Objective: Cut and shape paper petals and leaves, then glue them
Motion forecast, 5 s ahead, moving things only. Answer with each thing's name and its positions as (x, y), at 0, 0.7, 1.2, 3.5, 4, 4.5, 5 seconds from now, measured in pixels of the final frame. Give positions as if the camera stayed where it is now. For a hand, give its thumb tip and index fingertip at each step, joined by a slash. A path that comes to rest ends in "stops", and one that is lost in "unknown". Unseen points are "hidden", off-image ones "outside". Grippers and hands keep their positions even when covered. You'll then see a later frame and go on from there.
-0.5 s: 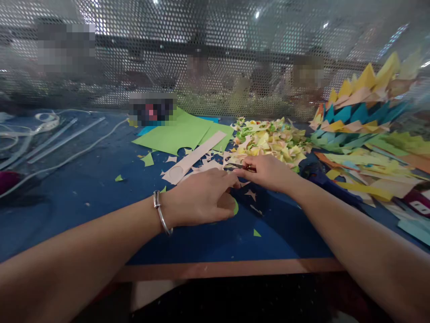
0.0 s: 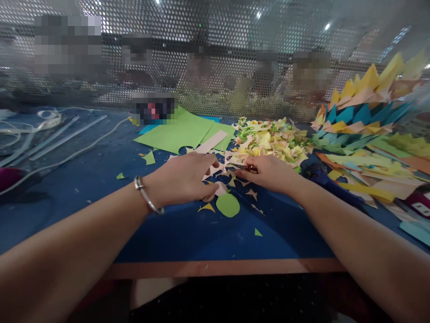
small green paper cutout: (228, 205) (228, 205) (231, 206) (235, 165) (232, 166) (228, 163) (231, 155)
left hand: (218, 185)/(215, 170) (231, 203)/(227, 191) (228, 201)/(225, 199) unknown
right hand: (234, 173)/(253, 177) (241, 178)/(251, 175) (242, 177)/(253, 176) (238, 171)/(244, 171) (237, 171)/(244, 171) (236, 169)/(241, 171) (237, 168)/(241, 169)

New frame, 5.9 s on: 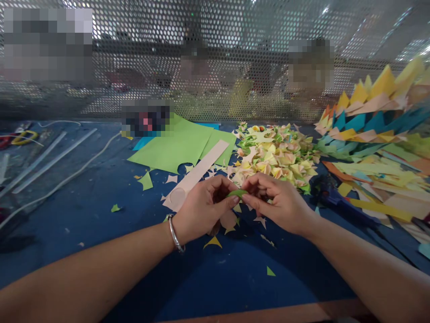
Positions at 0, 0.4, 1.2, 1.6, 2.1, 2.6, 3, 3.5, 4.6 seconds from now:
small green paper cutout: (236, 193) (236, 196) (238, 193) (230, 179) (222, 185) (227, 190) (239, 202) (238, 199) (236, 198)
left hand: (243, 200)/(235, 196) (240, 203)/(238, 192) (242, 200)/(238, 191) (232, 185)/(225, 178) (224, 182)/(224, 189) (230, 184)/(225, 195) (242, 199)/(241, 206) (241, 194)/(239, 204) (239, 192)/(234, 199)
right hand: (242, 198)/(244, 196) (241, 201)/(246, 205) (242, 200)/(247, 202) (245, 193)/(251, 199) (253, 206)/(262, 208) (259, 207)/(268, 210) (254, 206)/(261, 208) (245, 207)/(242, 190) (246, 198)/(250, 201)

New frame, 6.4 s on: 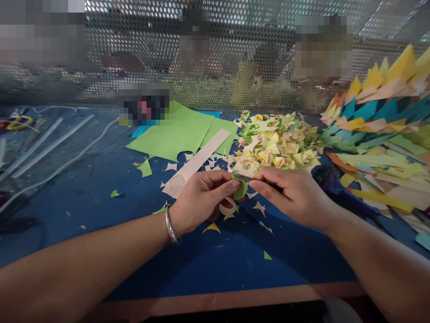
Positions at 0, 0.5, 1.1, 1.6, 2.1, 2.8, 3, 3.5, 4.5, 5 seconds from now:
small green paper cutout: (239, 188) (239, 189) (239, 191) (233, 182) (232, 180) (238, 187) stops
left hand: (242, 182)/(240, 192) (242, 184)/(239, 195) (244, 185)/(237, 197) (237, 180)/(234, 188) (240, 181)/(232, 181) (243, 187)/(239, 187) (243, 189)/(239, 188) (244, 192)/(240, 191) (240, 187)/(240, 191) (241, 193)/(239, 202)
right hand: (251, 184)/(261, 195) (251, 184)/(260, 196) (250, 186)/(259, 196) (245, 183)/(260, 189) (249, 188)/(256, 184) (248, 191)/(249, 196) stops

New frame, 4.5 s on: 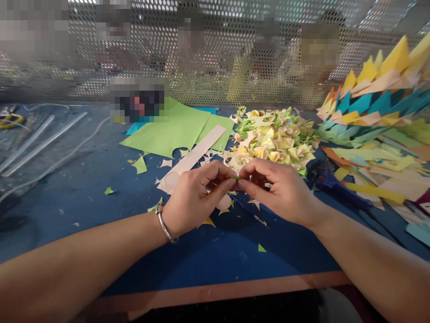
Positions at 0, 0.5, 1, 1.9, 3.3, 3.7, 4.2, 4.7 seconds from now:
small green paper cutout: (236, 179) (234, 180) (236, 180) (237, 184) (239, 196) stops
small pale pink paper cutout: (224, 203) (224, 203) (224, 203) (224, 201) (234, 182) stops
left hand: (233, 181)/(234, 185) (235, 187)/(232, 196) (236, 189)/(230, 196) (224, 200)/(223, 198) (231, 181)/(232, 183) (243, 190)/(242, 189) (240, 187)/(242, 188) (241, 187)/(236, 190)
right hand: (238, 185)/(242, 186) (239, 186)/(242, 189) (239, 187)/(243, 190) (242, 192)/(250, 194) (241, 188)/(242, 194) (243, 183)/(247, 190) (243, 184)/(248, 189) (240, 186)/(244, 190)

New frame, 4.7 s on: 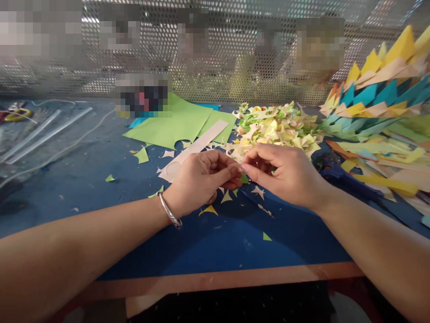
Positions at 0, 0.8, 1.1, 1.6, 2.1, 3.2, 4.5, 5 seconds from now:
left hand: (244, 170)/(239, 174) (248, 176)/(238, 176) (246, 175)/(237, 173) (241, 168)/(232, 167) (233, 181)/(233, 181) (233, 164)/(227, 164) (243, 171)/(241, 168) (243, 170)/(244, 166)
right hand: (243, 169)/(247, 174) (251, 176)/(252, 179) (250, 174)/(251, 177) (248, 170)/(248, 174) (248, 176)/(248, 182) (246, 171)/(239, 169) stops

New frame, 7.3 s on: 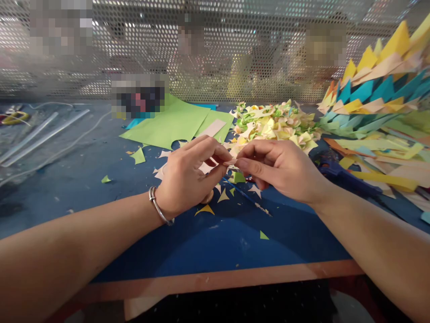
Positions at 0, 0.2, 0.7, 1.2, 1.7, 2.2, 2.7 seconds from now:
small green paper cutout: (238, 178) (238, 178) (238, 178) (240, 184) (233, 169) (231, 165) (227, 163)
small pale pink paper cutout: (232, 161) (235, 160) (242, 154) (239, 158) (242, 155) (239, 166) (234, 170)
left hand: (223, 162)/(231, 166) (227, 163)/(234, 168) (236, 181)/(238, 174) (235, 184)/(233, 180) (226, 173)/(224, 173) (227, 172)/(223, 168) (228, 168)/(228, 165)
right hand: (231, 169)/(239, 172) (232, 170)/(240, 171) (243, 155)/(252, 160) (243, 161)/(248, 163) (245, 160)/(250, 162) (243, 170)/(249, 173) (244, 183)/(249, 184)

